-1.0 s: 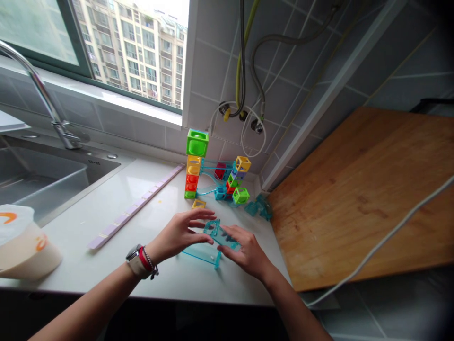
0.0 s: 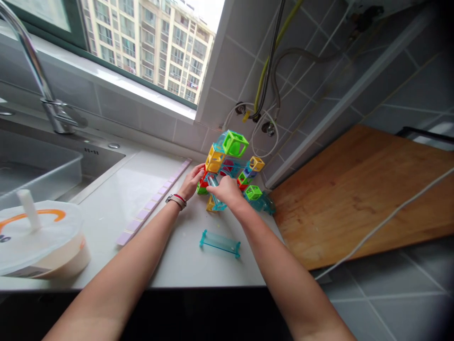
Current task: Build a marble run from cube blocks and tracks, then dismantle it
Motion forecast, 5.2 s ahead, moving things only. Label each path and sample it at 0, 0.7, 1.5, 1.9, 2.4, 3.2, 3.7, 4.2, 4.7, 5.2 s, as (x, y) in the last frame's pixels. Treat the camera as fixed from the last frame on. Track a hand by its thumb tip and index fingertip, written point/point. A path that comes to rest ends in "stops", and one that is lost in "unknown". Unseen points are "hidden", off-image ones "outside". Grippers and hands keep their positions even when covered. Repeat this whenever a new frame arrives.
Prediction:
teal wavy track piece: (216, 192) (218, 192) (222, 191) (224, 192) (222, 195) (224, 192) (226, 190) (226, 189) (225, 189) (222, 194)
left hand: (206, 171)/(208, 166) (204, 167)/(205, 167) (206, 164)/(209, 171) (205, 163)/(210, 168) (205, 168)/(210, 167) (211, 184)/(208, 174) (212, 182)/(207, 175) (212, 182)/(208, 175) (210, 183)/(207, 174) (210, 184)/(207, 171)

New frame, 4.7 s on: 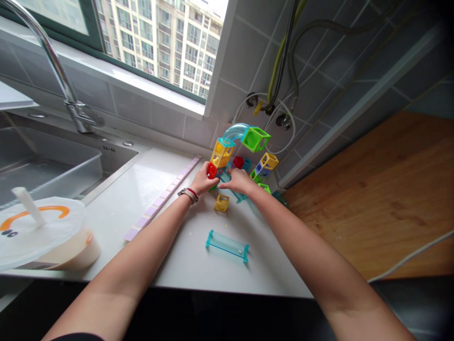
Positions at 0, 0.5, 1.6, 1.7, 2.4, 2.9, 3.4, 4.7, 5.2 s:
teal straight track piece: (227, 246) (227, 246) (227, 246) (227, 246) (201, 231) (199, 200) stops
teal curved track piece: (280, 198) (280, 198) (280, 198) (280, 198) (280, 207) (265, 220) (248, 219) stops
left hand: (218, 180)/(215, 171) (218, 181)/(215, 168) (212, 203)/(197, 180) (222, 227)/(221, 208) (206, 238)/(201, 220) (206, 202)/(200, 196) (225, 225)/(225, 204) (206, 165)/(190, 139) (195, 177)/(185, 164)
right hand: (219, 187)/(226, 179) (218, 191)/(225, 178) (278, 213)/(279, 207) (276, 209)/(278, 201) (282, 212)/(283, 207) (272, 229)/(271, 223) (260, 229)/(264, 213) (275, 193)/(298, 180) (285, 228)/(276, 219)

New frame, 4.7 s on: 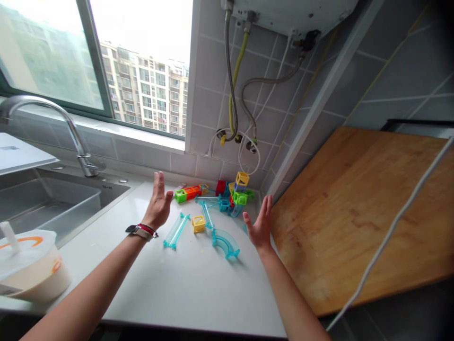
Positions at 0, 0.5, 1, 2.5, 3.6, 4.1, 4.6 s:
lilac snake twist puzzle: (172, 195) (172, 195) (163, 204) hidden hidden hidden hidden
left hand: (173, 193)/(161, 173) (171, 204)/(163, 194) (167, 203)/(162, 199) outside outside outside unknown
right hand: (244, 213)/(266, 197) (255, 248)/(249, 240) (251, 245)/(243, 250) outside/(217, 316) outside/(209, 322) outside outside

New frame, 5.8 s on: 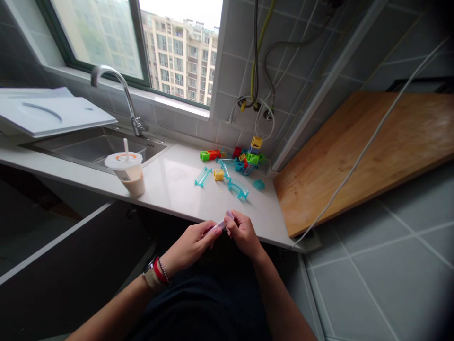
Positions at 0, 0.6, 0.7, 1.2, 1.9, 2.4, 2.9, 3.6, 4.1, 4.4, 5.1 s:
lilac snake twist puzzle: (219, 227) (233, 236) (231, 236) (206, 267) (204, 275) (225, 249) (239, 251) (239, 252) (242, 272) (243, 234) (240, 230)
left hand: (222, 232)/(216, 243) (233, 243)/(222, 253) (232, 243)/(221, 254) (225, 241)/(221, 267) (227, 261)/(223, 285) (229, 255)/(226, 257) (232, 236)/(238, 264) (244, 239)/(242, 262) (246, 258)/(247, 285) (239, 244)/(238, 236) (235, 237)/(236, 228)
right hand: (225, 219)/(231, 230) (238, 222)/(244, 240) (234, 223)/(244, 240) (223, 250)/(234, 250) (229, 271)/(226, 271) (233, 242)/(242, 252) (264, 247)/(250, 251) (245, 236)/(252, 244) (255, 272)/(258, 267) (256, 222)/(259, 234) (258, 224)/(251, 235)

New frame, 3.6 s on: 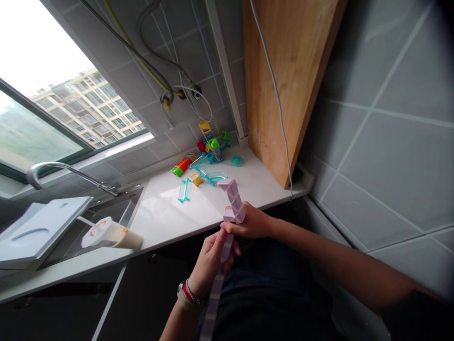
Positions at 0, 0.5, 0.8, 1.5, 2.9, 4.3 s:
lilac snake twist puzzle: (227, 244) (237, 261) (227, 223) (222, 223) (231, 228) (227, 222)
left hand: (226, 230)/(238, 249) (239, 243)/(253, 265) (229, 235)/(228, 226) (222, 231)/(222, 221) (229, 228)/(239, 236) (223, 245)/(225, 237)
right hand: (224, 227)/(236, 229) (239, 257)/(250, 246) (229, 206)/(244, 213) (226, 210)/(235, 220) (222, 218)/(233, 227) (222, 234)/(234, 237)

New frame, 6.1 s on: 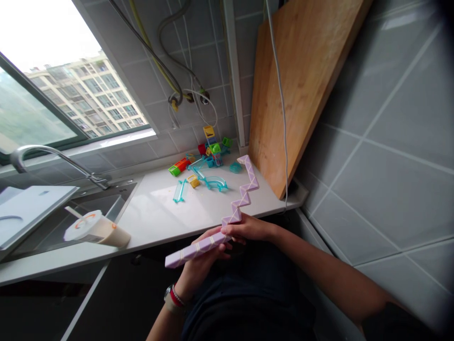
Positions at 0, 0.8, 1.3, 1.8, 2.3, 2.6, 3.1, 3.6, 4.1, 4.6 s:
lilac snake twist puzzle: (228, 227) (226, 220) (226, 218) (226, 217) (225, 218) (227, 221) (228, 217) (235, 220) (224, 205) (207, 201)
left hand: (222, 245)/(226, 235) (219, 234)/(226, 234) (209, 232)/(205, 226) (213, 235)/(206, 230) (209, 235)/(202, 231) (211, 233)/(206, 235) (215, 236)/(211, 221) (221, 244)/(215, 239) (216, 227)/(220, 220) (197, 216)/(195, 207)
right hand: (224, 229)/(233, 236) (219, 229)/(222, 227) (221, 227)/(222, 218) (223, 228)/(226, 222) (220, 233)/(220, 229) (220, 244)/(221, 231) (220, 234)/(224, 222) (221, 251)/(221, 240) (222, 218)/(223, 214) (226, 244)/(226, 235)

